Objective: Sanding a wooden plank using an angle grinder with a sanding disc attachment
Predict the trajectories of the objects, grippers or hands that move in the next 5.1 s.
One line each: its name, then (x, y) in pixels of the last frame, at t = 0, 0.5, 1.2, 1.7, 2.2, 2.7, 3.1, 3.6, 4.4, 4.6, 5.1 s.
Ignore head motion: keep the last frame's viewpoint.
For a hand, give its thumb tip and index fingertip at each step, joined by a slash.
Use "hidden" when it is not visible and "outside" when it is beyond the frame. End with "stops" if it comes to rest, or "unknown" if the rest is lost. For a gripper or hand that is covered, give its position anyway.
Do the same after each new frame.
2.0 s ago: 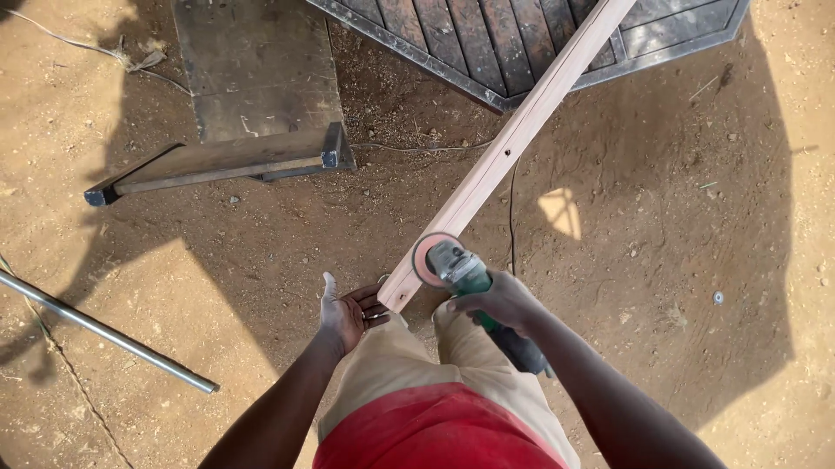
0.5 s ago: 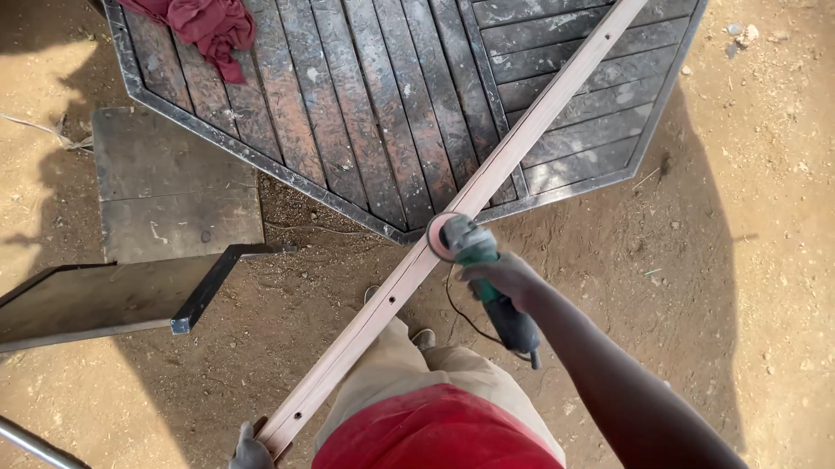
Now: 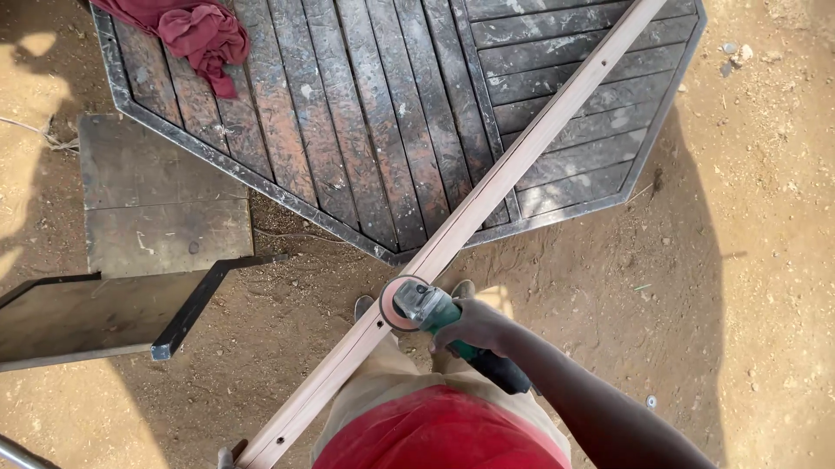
green angle grinder with sanding disc: (450, 326) (541, 241) (578, 194) (610, 132) (618, 130) (624, 136) (668, 67) (661, 97) (716, 1) outside outside
long wooden plank with drilled holes: hidden hidden (493, 183) (500, 172) (517, 153) (507, 160) (504, 156) (498, 157) (525, 138) (527, 133) (532, 132)
right hand: (431, 345)/(439, 330) (522, 246)/(527, 237) (563, 198)/(558, 196) (585, 131)/(589, 133) (599, 136)/(595, 137) (609, 136)/(602, 138) (645, 63)/(641, 74) (651, 96)/(642, 100) (698, 1)/(697, 11) outside outside

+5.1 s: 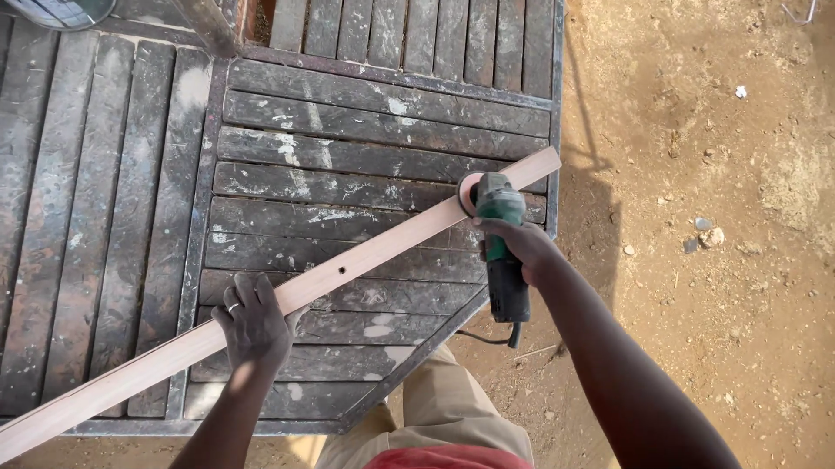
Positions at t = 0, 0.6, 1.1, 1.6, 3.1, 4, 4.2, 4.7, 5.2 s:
green angle grinder with sanding disc: (501, 238) (509, 232) (556, 235) (484, 286) (489, 310) (391, 396) (379, 392) (353, 393) (350, 416)
long wooden plank with drilled holes: (261, 313) (261, 314) (263, 313) (254, 313) (184, 332) stops
left hand: (298, 317)/(260, 282) (292, 317)/(254, 282) (292, 316)/(253, 282) (296, 313)/(252, 281) (438, 416)/(444, 387) outside/(416, 458) outside (407, 460)/outside outside
right hand: (472, 226)/(483, 236) (481, 229)/(487, 230) (532, 224)/(539, 227) (472, 294)/(474, 280) (488, 279)/(480, 273) (361, 401)/(361, 386) (342, 421)/(346, 395) (308, 439)/(318, 410) (317, 453)/(325, 432)

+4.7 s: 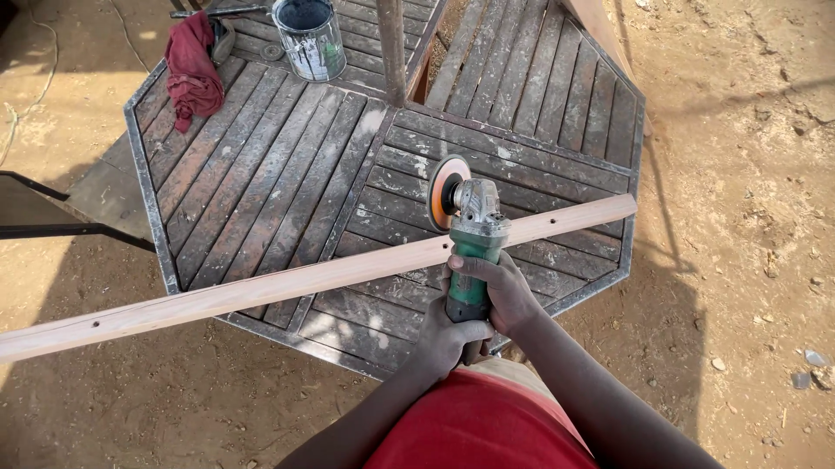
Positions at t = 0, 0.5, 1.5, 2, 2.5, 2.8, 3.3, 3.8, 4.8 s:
green angle grinder with sanding disc: (472, 254) (469, 265) (509, 244) (513, 242) (509, 242) (513, 238) (516, 235) (520, 230) (509, 231)
left hand: (494, 329)/(485, 335) (487, 344)/(482, 352) (532, 319)/(523, 317) (542, 316)/(535, 317) (537, 316)/(529, 310) (541, 313)/(534, 313) (541, 310)/(535, 313) (538, 302)/(529, 296) (528, 302)/(516, 295)
right hand: (444, 262)/(448, 257) (445, 277)/(448, 274) (483, 252)/(486, 245) (488, 249)/(489, 245) (484, 248)/(486, 242) (486, 244)/(489, 238) (491, 241)/(494, 235) (495, 236)/(500, 229) (499, 252)/(498, 249)

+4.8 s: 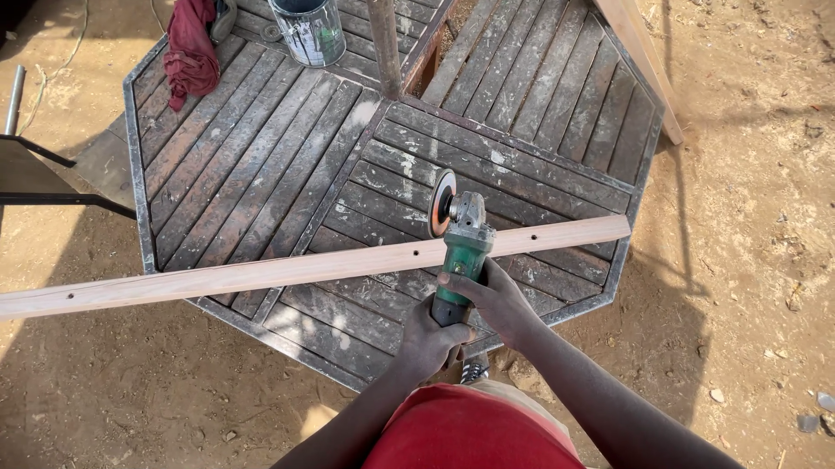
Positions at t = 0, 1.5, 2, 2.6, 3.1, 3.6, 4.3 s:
green angle grinder with sanding disc: (462, 257) (438, 279) (402, 299) (387, 344) (389, 344) (382, 343) (379, 349)
left hand: (472, 333)/(463, 324) (436, 343)/(412, 322) (416, 357)/(396, 348) (372, 392)/(355, 370) (372, 382)/(353, 353) (376, 377)/(355, 352) (365, 382)/(348, 355)
right hand: (442, 280)/(449, 274) (444, 292)/(467, 276) (427, 317)/(438, 308) (448, 332)/(454, 320) (455, 344)/(459, 321) (425, 338)/(413, 321) (413, 348)/(406, 325)

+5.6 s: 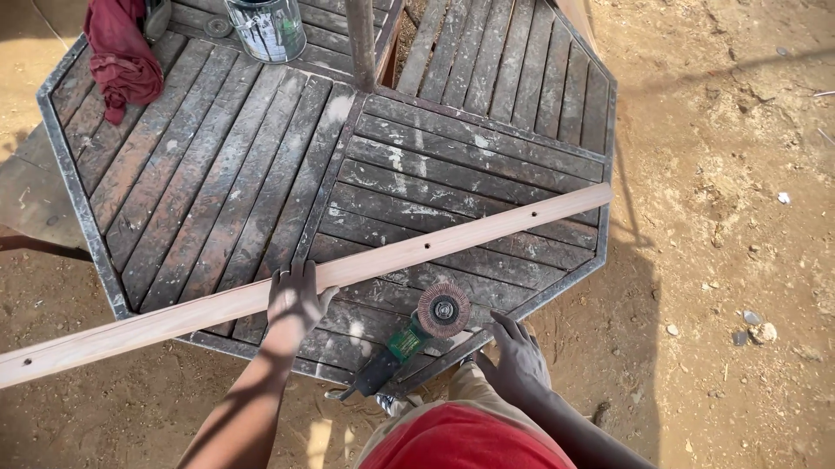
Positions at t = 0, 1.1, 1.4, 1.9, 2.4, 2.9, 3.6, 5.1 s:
long wooden plank with drilled holes: (300, 283) (296, 279) (298, 292) (380, 284) (493, 291) (640, 342) outside outside
left hand: (337, 291)/(308, 266) (344, 273)/(312, 258) (354, 267)/(324, 254) (341, 318)/(335, 334) (440, 362)/(437, 374) (576, 409)/(552, 420) (807, 457)/(764, 455) outside
right hand: (476, 356)/(486, 326) (527, 383)/(532, 358) (545, 384)/(551, 364) (474, 317)/(467, 298) (495, 307)/(458, 306) (666, 364)/(609, 343) outside outside

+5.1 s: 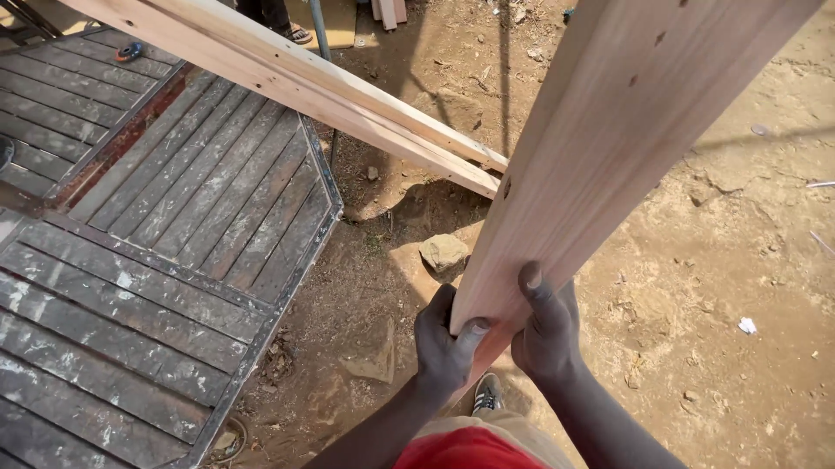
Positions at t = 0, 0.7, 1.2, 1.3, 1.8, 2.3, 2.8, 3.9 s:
long wooden plank with drilled holes: (548, 221) (326, 135) (327, 122) (323, 122) (298, 95) (252, 135) (262, 151) (302, 147)
left hand: (480, 328)/(459, 323) (288, 136)/(259, 116) (264, 95)/(241, 104) (270, 99)/(252, 112) (273, 61)/(245, 82) (219, 114)/(200, 137) (240, 145)/(240, 172) (254, 50)/(241, 74)
right hand: (526, 276)/(510, 241) (397, 185)/(418, 178) (375, 139)/(374, 150) (374, 137)/(370, 150) (363, 122)/(361, 145) (358, 180)/(345, 160) (390, 175)/(384, 159) (491, 175)/(498, 178)

